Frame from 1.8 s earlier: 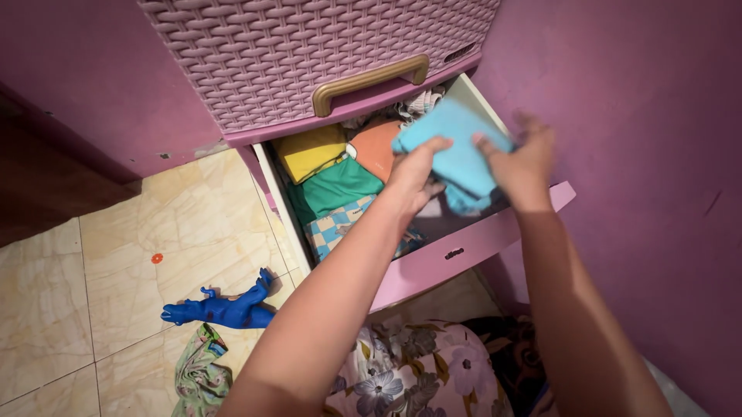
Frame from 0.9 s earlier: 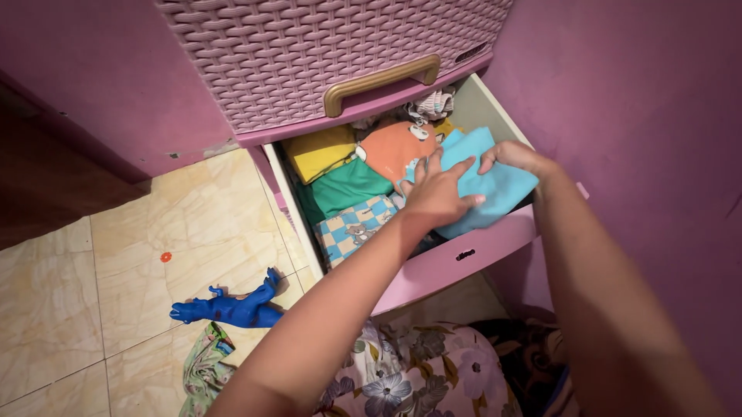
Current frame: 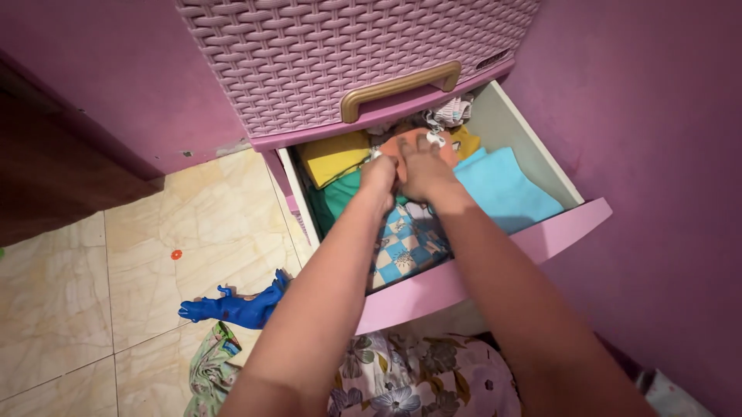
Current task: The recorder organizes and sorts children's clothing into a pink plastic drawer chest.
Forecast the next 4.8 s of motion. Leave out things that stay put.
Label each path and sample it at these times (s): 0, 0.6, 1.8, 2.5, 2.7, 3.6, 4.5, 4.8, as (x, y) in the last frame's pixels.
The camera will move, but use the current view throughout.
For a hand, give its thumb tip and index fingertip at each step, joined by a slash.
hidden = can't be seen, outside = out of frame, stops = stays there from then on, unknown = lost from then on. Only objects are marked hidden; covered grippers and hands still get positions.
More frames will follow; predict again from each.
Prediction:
orange printed garment with yellow cuffs: (412, 151) (392, 139) (510, 155) (394, 129) (390, 132) (331, 140) (286, 130) (323, 139)
left hand: (392, 156)/(393, 157) (367, 128)/(403, 130) (352, 126)/(358, 142) (369, 135)/(369, 118) (368, 117)/(388, 116) (326, 133)/(306, 143) (370, 143)/(346, 127) (349, 160)/(337, 153)
right hand: (404, 182)/(403, 142) (396, 145)/(384, 128) (496, 118)/(491, 108) (464, 104)/(431, 93) (432, 118)/(411, 117) (369, 132)/(367, 129) (365, 125)/(367, 113) (431, 144)/(434, 142)

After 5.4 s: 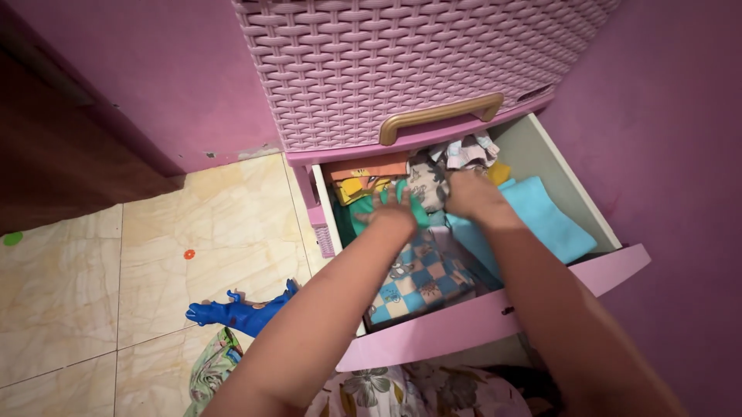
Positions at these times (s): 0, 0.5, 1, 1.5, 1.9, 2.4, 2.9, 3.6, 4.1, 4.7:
beige dinosaur-print garment: (428, 185) (466, 169) (427, 163) (412, 168) (388, 165) (386, 165) (380, 178) stops
crumpled pale pink patterned garment: (467, 152) (467, 152) (467, 152) (467, 152) (467, 152) (477, 128) (464, 139) (561, 124) outside outside
left hand: (412, 236)/(406, 188) (419, 180)/(420, 188) (396, 145)/(397, 139) (392, 153)/(376, 119) (431, 205)/(411, 156) (414, 210)/(410, 162) (434, 167)/(424, 140) (478, 180)/(438, 135) (610, 192)/(601, 113) (734, 392)/outside
right hand: (448, 199)/(446, 174) (503, 146)/(489, 133) (478, 154)/(457, 157) (421, 163)/(408, 151) (429, 178)/(432, 175) (431, 147)/(470, 100) (436, 144)/(446, 130) (548, 139)/(571, 111) outside outside

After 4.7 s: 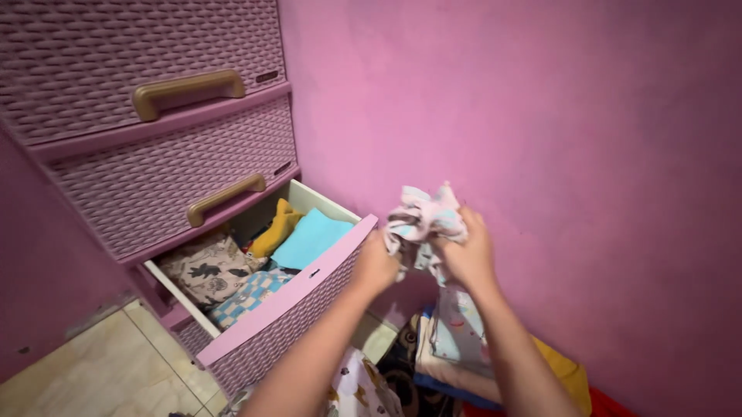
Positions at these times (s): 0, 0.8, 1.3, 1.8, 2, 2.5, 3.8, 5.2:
crumpled pale pink patterned garment: (423, 226) (610, 372) outside stops
mustard yellow folded garment: (275, 229) (275, 229) (275, 229) (275, 229) (274, 214) (283, 222) (276, 222) (266, 219)
left hand: (393, 252)/(388, 234) (530, 356)/(516, 313) (349, 246)/(347, 224) (266, 232)/(261, 209) (269, 234)/(250, 213) (260, 218)/(258, 224) (299, 208)/(282, 194) (282, 244)/(288, 212)
right hand: (431, 238)/(444, 220) (547, 374)/(576, 347) (358, 242)/(343, 214) (280, 228)/(258, 205) (294, 216)/(279, 198) (292, 248)/(290, 222) (288, 254)/(295, 224) (287, 261)/(295, 223)

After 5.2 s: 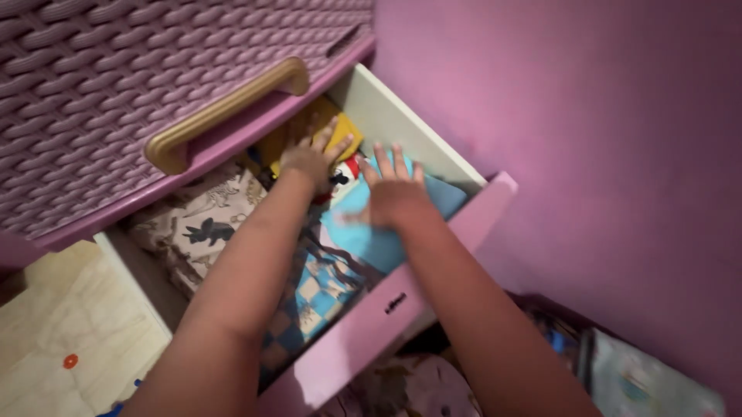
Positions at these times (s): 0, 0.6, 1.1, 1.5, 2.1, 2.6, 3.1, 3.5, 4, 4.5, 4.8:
mustard yellow folded garment: (315, 137) (300, 150) (300, 150) (300, 150) (300, 150) (300, 150) (300, 150) (300, 150) hidden hidden hidden
mustard yellow folded garment: outside outside outside outside outside outside (330, 308) (312, 224) (298, 142) (310, 139) (310, 149)
left hand: (338, 190)/(351, 135) (432, 205)/(443, 165) (593, 364)/(608, 324) outside outside outside (291, 235)/(342, 213) (277, 214)/(304, 207) (256, 147)/(258, 137) (281, 143)/(277, 133) (291, 156)/(272, 130)
right hand: (345, 231)/(362, 161) (448, 239)/(456, 180) outside/(654, 358) outside outside unknown

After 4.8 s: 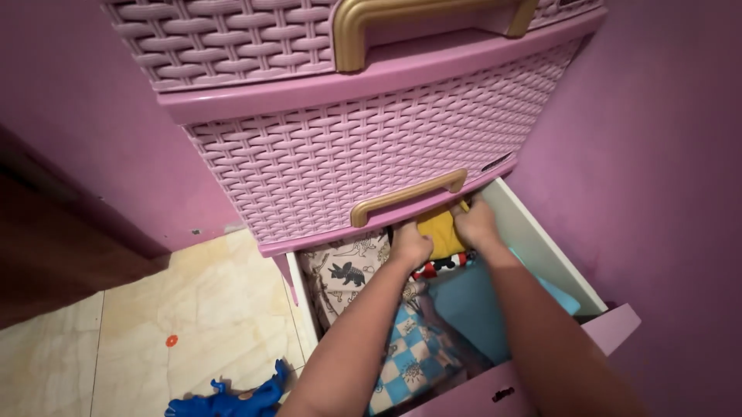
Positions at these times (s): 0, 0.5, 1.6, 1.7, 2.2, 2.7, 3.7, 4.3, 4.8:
mustard yellow folded garment: (442, 231) (433, 238) (423, 212) stops
pale blue cartoon-print folded garment: outside outside outside outside outside outside (667, 385) (449, 239) (455, 249)
left hand: (429, 233)/(417, 206) (427, 232)/(415, 228) outside/(738, 412) outside outside outside (622, 375)/(642, 364) (431, 241)/(433, 223) (430, 240)/(440, 245)
right hand: (451, 202)/(465, 191) (433, 220)/(444, 201) outside outside outside outside outside (444, 284)/(441, 249) (448, 318)/(457, 283)

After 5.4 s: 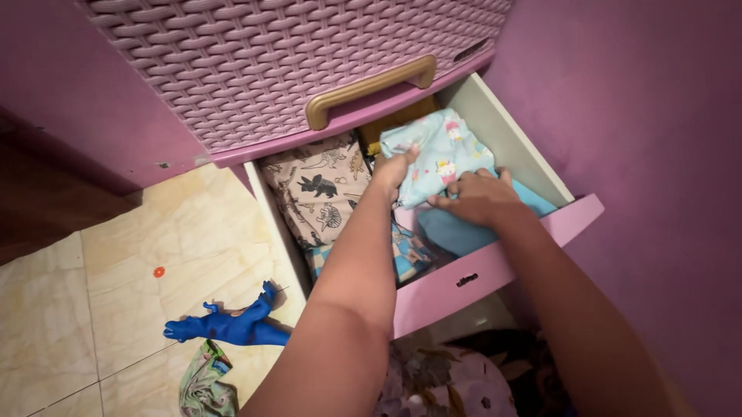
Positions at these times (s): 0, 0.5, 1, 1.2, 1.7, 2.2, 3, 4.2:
pale blue cartoon-print folded garment: (438, 155) (416, 149) (444, 152) stops
cream and blue folded clothes stack: outside outside outside outside outside outside (549, 195) (416, 120)
left hand: (417, 150)/(412, 144) (453, 159)/(442, 131) (510, 171)/(512, 134) (572, 219)/(590, 174) outside outside/(635, 372) (511, 189)/(527, 186) (356, 98)/(369, 95)
right hand: (430, 198)/(449, 196) (439, 192)/(449, 153) (518, 170)/(526, 128) (593, 214)/(601, 170) outside outside (620, 191)/(610, 164) (438, 127)/(430, 134)

